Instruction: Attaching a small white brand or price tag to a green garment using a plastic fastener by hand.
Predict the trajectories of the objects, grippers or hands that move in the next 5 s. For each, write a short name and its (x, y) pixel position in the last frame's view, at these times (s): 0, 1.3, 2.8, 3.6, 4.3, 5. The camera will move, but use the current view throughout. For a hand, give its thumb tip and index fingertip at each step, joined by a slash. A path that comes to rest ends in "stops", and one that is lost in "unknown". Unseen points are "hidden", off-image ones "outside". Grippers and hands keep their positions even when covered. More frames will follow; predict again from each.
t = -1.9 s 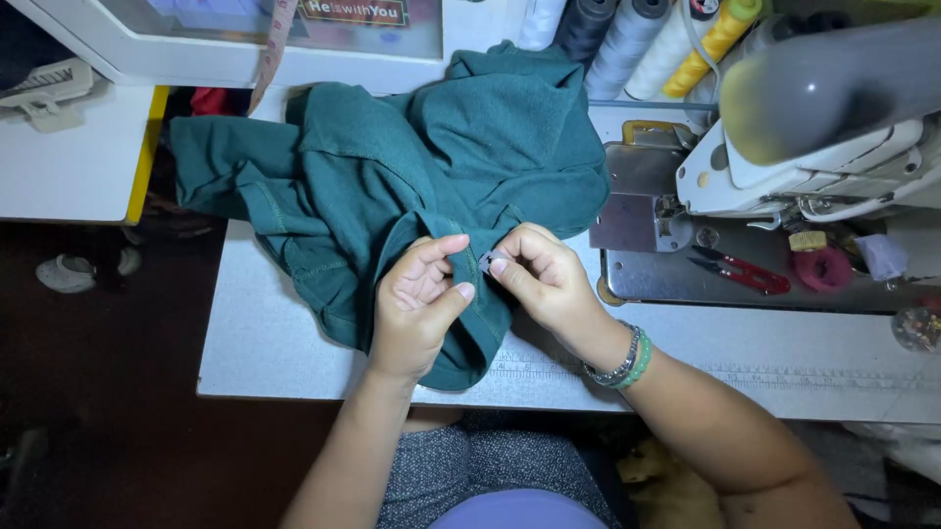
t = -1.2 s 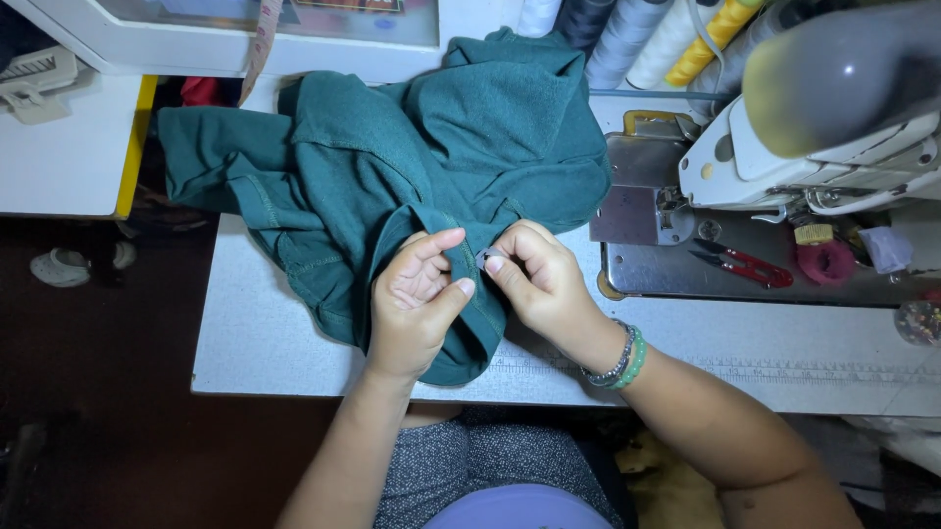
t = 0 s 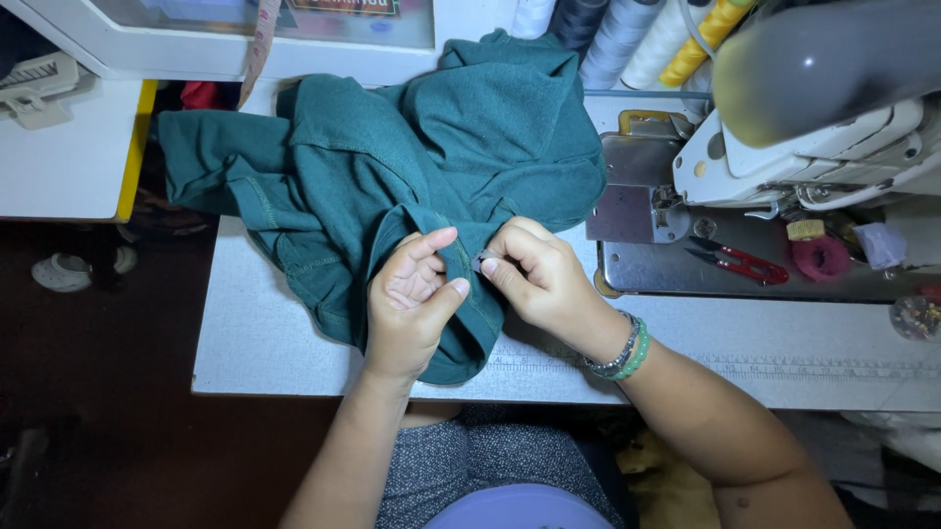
left hand: (478, 280)/(459, 226) (472, 281)/(453, 226) (448, 262)/(456, 271) (466, 268)/(469, 245) (470, 275)/(463, 230) (469, 277)/(463, 231)

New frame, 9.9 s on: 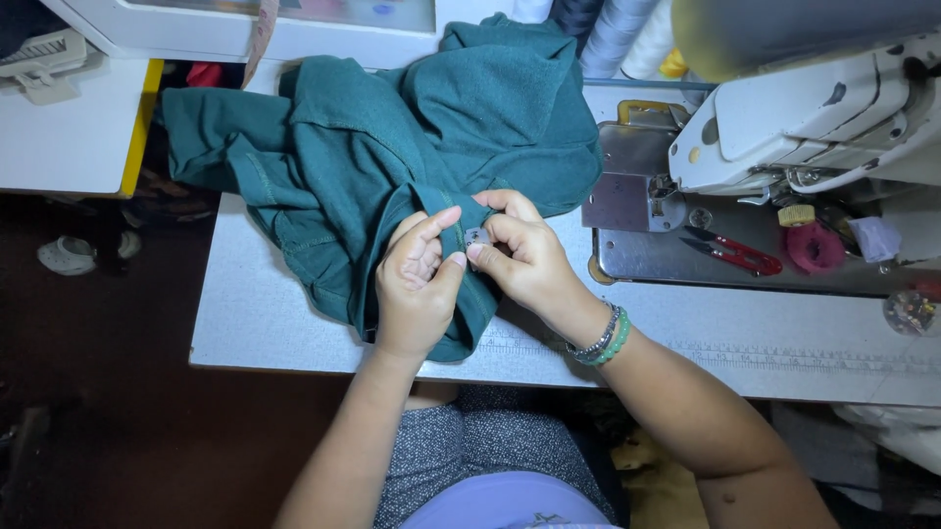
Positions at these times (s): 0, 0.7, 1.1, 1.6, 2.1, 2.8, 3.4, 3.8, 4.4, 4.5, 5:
small metal razor blade: (476, 237) (477, 233) (477, 235) (485, 233) (492, 234) (492, 227) (499, 216) (503, 208) (483, 235) (480, 236) (477, 240)
left hand: (455, 256)/(453, 211) (455, 259)/(454, 214) (457, 258)/(457, 212) (451, 253)/(455, 223) (451, 234)/(447, 242) (442, 242)/(446, 250) (449, 235)/(452, 240) (448, 240)/(452, 248) (451, 252)/(458, 225) (454, 253)/(454, 216) (463, 258)/(451, 206)
right hand: (472, 245)/(484, 257) (473, 245)/(491, 259) (474, 246)/(491, 261) (481, 244)/(500, 261) (491, 243)/(507, 255) (492, 229)/(502, 246) (491, 229)/(486, 235) (491, 218)/(488, 221) (483, 236)/(496, 258) (482, 236)/(495, 257) (473, 240)/(490, 259)

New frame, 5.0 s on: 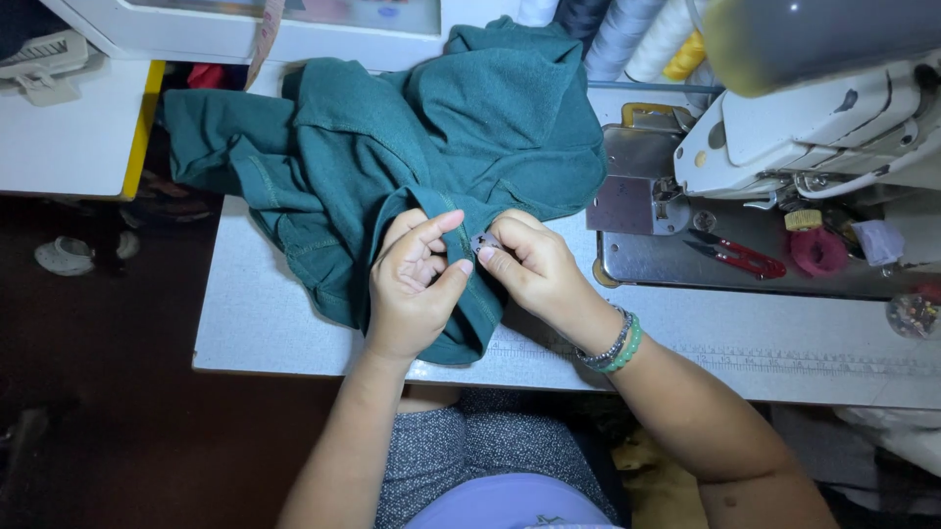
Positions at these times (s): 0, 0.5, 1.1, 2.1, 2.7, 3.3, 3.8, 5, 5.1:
small metal razor blade: (484, 244) (484, 244) (497, 225) (474, 235) (464, 242) (466, 249) hidden (477, 220) (467, 218)
left hand: (469, 262)/(458, 211) (471, 265)/(458, 212) (463, 256)/(451, 231) (438, 241)/(439, 249) (443, 245)/(445, 251) (441, 250)/(444, 259) (444, 252)/(444, 262) (443, 251)/(445, 203) (447, 254)/(447, 202)
right hand: (480, 244)/(497, 264) (479, 244)/(491, 264) (490, 233)/(494, 252) (473, 237)/(485, 257) (466, 249)/(472, 261) (465, 254)/(473, 266) (463, 258)/(472, 268) (473, 229)/(482, 240) (468, 224)/(482, 238)

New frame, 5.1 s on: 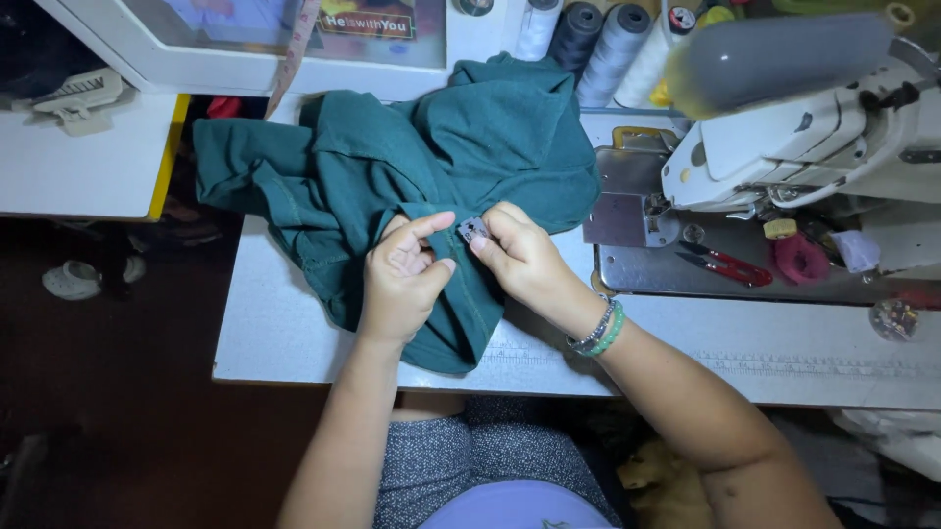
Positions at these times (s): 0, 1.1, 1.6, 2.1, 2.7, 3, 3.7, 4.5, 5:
small metal razor blade: (472, 229) (462, 236) (462, 236) (465, 237) (463, 238) (460, 238) (461, 240) (490, 211) (475, 225)
left hand: (454, 263)/(454, 215) (453, 264)/(444, 211) (450, 265)/(442, 213) (453, 265)/(444, 212) (450, 265)/(443, 213) (449, 265)/(442, 212) (448, 263)/(441, 210) (438, 244)/(432, 256) (437, 245)/(434, 257)
right hand: (473, 234)/(486, 247) (465, 237)/(479, 254) (463, 239)/(479, 260) (465, 240)/(480, 261) (463, 241)/(482, 261) (462, 241)/(480, 262) (460, 245)/(476, 262) (486, 219)/(481, 231) (472, 226)/(481, 250)

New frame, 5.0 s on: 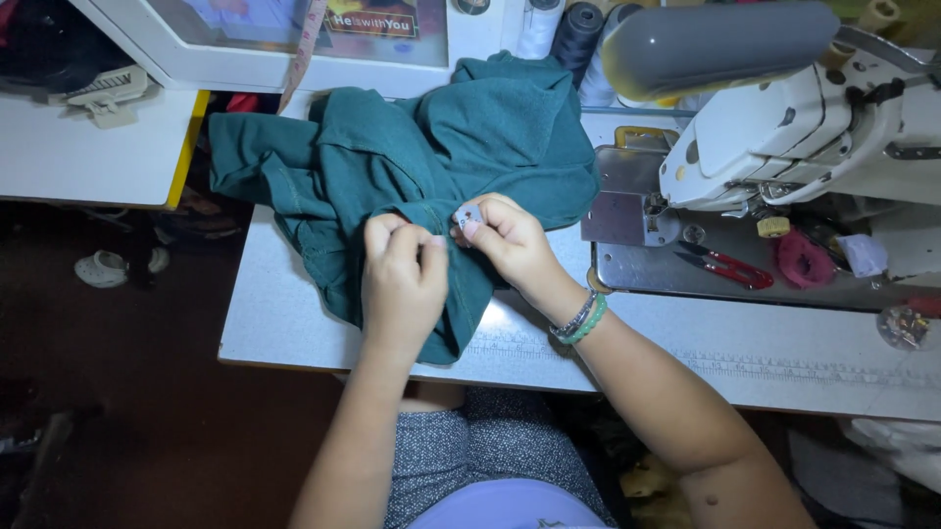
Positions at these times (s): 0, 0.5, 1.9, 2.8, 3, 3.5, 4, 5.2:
small metal razor blade: (468, 217) (471, 222) (444, 252) (446, 245) (447, 245) (471, 219) (469, 229) (456, 236)
left hand: (431, 237)/(428, 248) (436, 238)/(436, 242) (422, 246)/(428, 260) (423, 246)/(429, 261) (424, 246)/(431, 259) (414, 244)/(422, 247) (443, 262)/(437, 214) (445, 266)/(433, 213)
right hand: (465, 218)/(474, 242) (467, 225)/(471, 246) (448, 254)/(455, 266) (448, 251)/(457, 261) (450, 249)/(457, 258) (466, 226)/(478, 246) (475, 232)/(475, 234) (461, 235)/(469, 248)

